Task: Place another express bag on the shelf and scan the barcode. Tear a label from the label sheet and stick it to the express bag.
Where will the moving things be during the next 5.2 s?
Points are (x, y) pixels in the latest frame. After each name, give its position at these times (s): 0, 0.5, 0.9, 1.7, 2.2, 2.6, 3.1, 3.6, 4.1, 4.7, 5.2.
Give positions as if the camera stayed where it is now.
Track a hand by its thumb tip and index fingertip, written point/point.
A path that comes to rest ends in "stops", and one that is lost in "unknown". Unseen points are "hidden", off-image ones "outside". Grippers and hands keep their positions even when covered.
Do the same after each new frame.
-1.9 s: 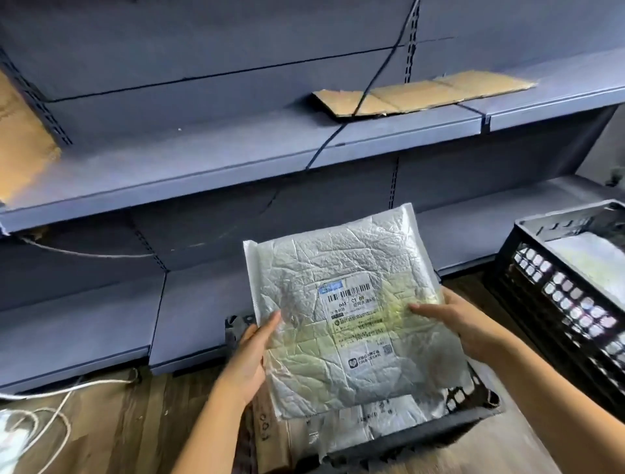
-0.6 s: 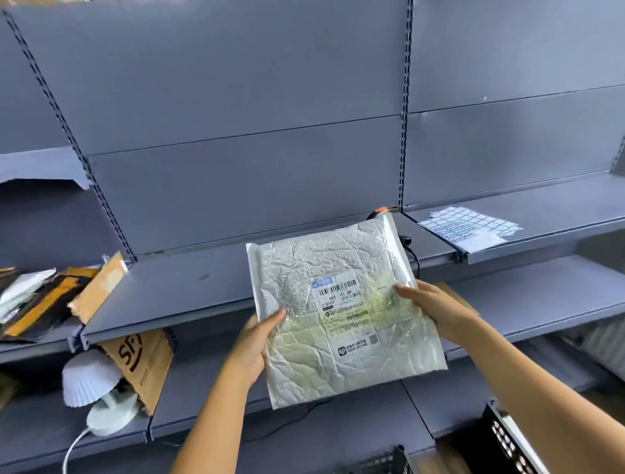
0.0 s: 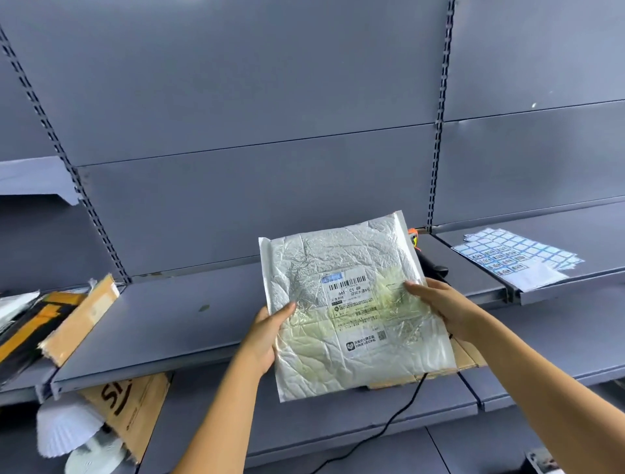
large silver express bag with yellow tape: (352, 305) (353, 262) (343, 265) (349, 253) (346, 252) (347, 253) (354, 259) (352, 280) (347, 296) (354, 290) (354, 290)
black and orange barcode scanner: (423, 258) (423, 258) (410, 248) (400, 244) (401, 237) (403, 234) (434, 247) (416, 251) (423, 252) stops
left hand: (297, 300)/(288, 298) (314, 257)/(307, 260) (309, 255)/(294, 261) (318, 244)/(304, 253) (317, 249)/(307, 252) (316, 248)/(306, 252) (320, 248)/(302, 256) (311, 270)/(302, 275) (315, 285)/(305, 290) (433, 249)/(435, 242) (492, 257)/(490, 258)
right hand: (400, 282)/(396, 287) (420, 249)/(428, 247) (410, 265)/(418, 257) (393, 260)/(381, 251) (390, 252)/(387, 243) (391, 249)/(388, 236) (425, 252)/(426, 249) (404, 264)/(412, 257) (471, 253)/(475, 243) (509, 269)/(544, 262) (522, 257)/(532, 254)

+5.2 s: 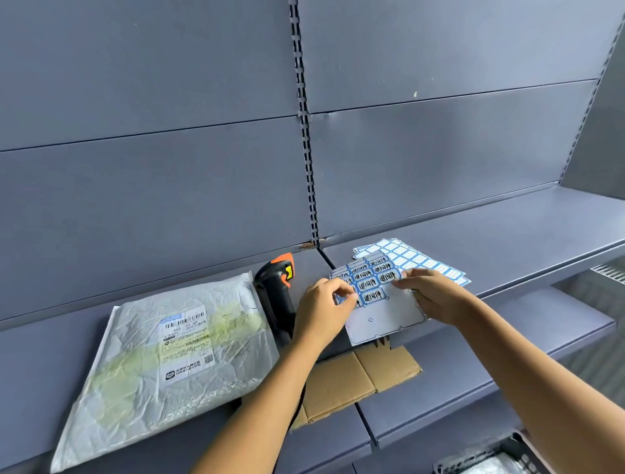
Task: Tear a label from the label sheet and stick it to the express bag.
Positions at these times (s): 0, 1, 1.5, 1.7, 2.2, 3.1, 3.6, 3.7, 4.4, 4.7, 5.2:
label sheet with handwritten blue-bordered stickers: (376, 295) (373, 298) (378, 291) (377, 285) (374, 290) (368, 292) (366, 296) (366, 298) (367, 294) (365, 295) (360, 300)
left hand: (354, 293)/(353, 295) (364, 288)/(361, 276) (370, 292)/(365, 270) (368, 292)/(366, 274) (363, 296)/(358, 284) (360, 288)/(359, 290) (351, 285)/(353, 290) (348, 284)/(352, 289) (339, 281)/(345, 283) (339, 279)/(344, 282) (343, 284)/(348, 290)
right hand: (392, 287)/(402, 284) (367, 287)/(376, 272) (373, 281)/(383, 264) (369, 294)/(371, 262) (366, 295)/(381, 255) (362, 296)/(384, 254) (369, 296)/(386, 260) (370, 297)/(388, 263) (372, 295)/(392, 266) (374, 294)/(392, 265) (372, 298)/(385, 274)

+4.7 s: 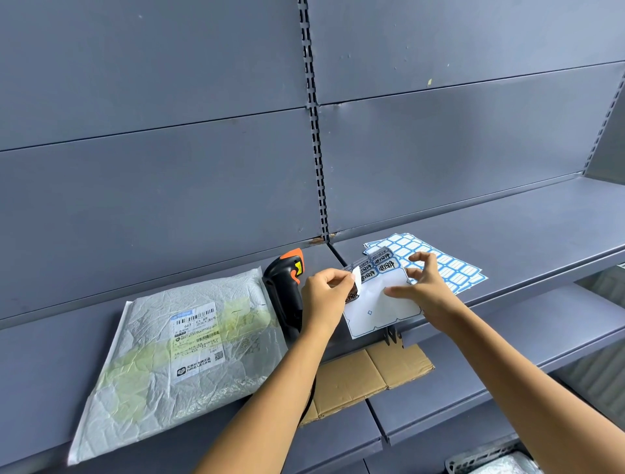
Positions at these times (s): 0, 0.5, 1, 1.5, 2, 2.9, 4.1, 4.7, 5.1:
small blue-bordered handwritten label: (355, 281) (358, 290) (366, 286) (365, 288) (369, 274) (369, 258) (250, 353) (256, 359) (242, 365)
left hand: (350, 276)/(355, 279) (354, 281)/(359, 287) (356, 283)/(359, 284) (356, 288)/(358, 287) (355, 302)/(358, 289) (341, 261)/(347, 267) (185, 364)/(201, 357) (196, 366)/(208, 360) (129, 387)/(96, 387)
right hand: (386, 291)/(405, 261) (384, 295)/(398, 270) (369, 266)/(376, 290) (371, 283)/(377, 293) (371, 268)/(382, 283) (377, 248)/(384, 265) (262, 340)/(267, 347) (253, 349)/(278, 347) (257, 318)/(265, 326)

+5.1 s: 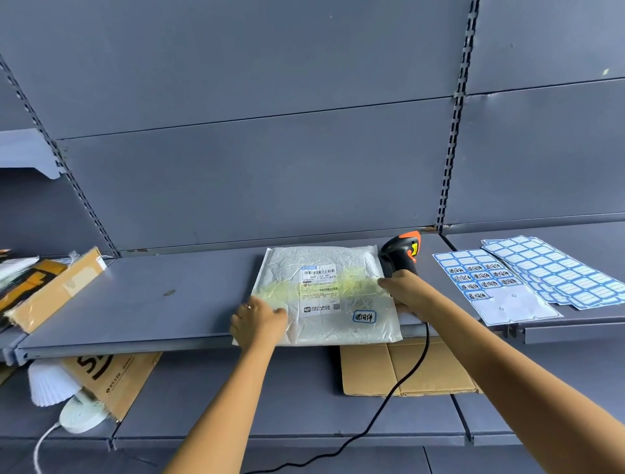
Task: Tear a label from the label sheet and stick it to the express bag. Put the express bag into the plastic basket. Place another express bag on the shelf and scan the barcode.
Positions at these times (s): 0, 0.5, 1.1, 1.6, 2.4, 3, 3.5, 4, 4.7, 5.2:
large silver express bag with yellow tape: (322, 295) (320, 311) (410, 359) outside outside outside outside outside hidden hidden
small blue-bordered handwritten label: (364, 317) (371, 336) (478, 455) outside outside outside outside outside hidden hidden
left hand: (277, 310)/(253, 304) (272, 337)/(251, 319) (304, 345)/(315, 354) (592, 468)/outside outside outside outside outside outside outside
right hand: (381, 282)/(391, 289) (369, 289)/(366, 289) (493, 373)/(489, 361) outside outside outside outside outside outside outside

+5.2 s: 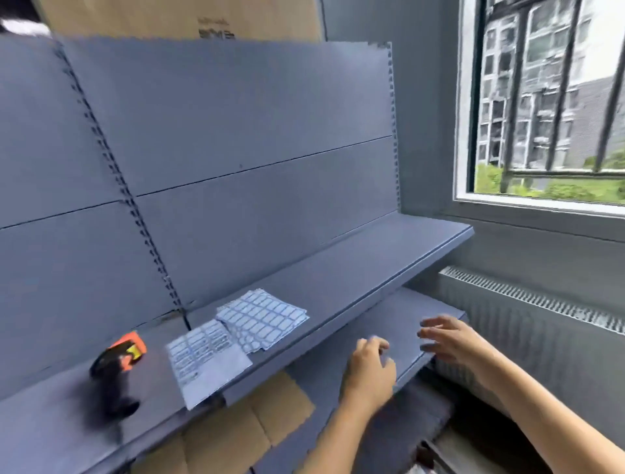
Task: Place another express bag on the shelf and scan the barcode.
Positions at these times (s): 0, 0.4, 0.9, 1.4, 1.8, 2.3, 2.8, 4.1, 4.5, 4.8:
left hand: (386, 355)/(387, 343) (211, 389)/(220, 374) outside outside unknown
right hand: (422, 332)/(417, 325) (270, 377)/(265, 371) outside outside outside outside outside outside outside outside

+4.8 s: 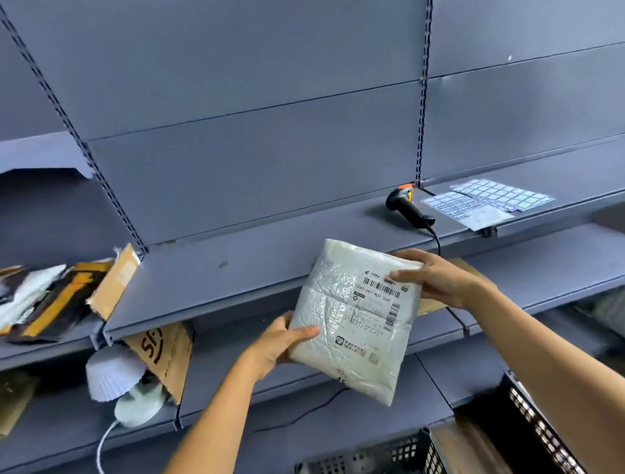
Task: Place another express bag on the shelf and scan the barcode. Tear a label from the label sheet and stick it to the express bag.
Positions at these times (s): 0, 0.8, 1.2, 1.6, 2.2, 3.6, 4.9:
black and orange barcode scanner: (406, 206) (406, 202) (402, 206) (411, 201) (391, 192) (394, 211) (394, 216)
small white padded express bag: (356, 318) (351, 216) (353, 206) (356, 204) (346, 200) (353, 218) (350, 236)
left hand: (323, 330)/(313, 315) (339, 237)/(328, 230) (348, 221)/(332, 223) (349, 221)/(336, 217) (345, 212)/(332, 215) (344, 227)/(332, 228) (337, 240)/(310, 250)
right hand: (390, 279)/(385, 262) (415, 213)/(421, 218) (402, 219)/(410, 208) (401, 206)/(408, 205) (381, 194)/(378, 192) (388, 222)/(395, 213) (467, 214)/(469, 211)

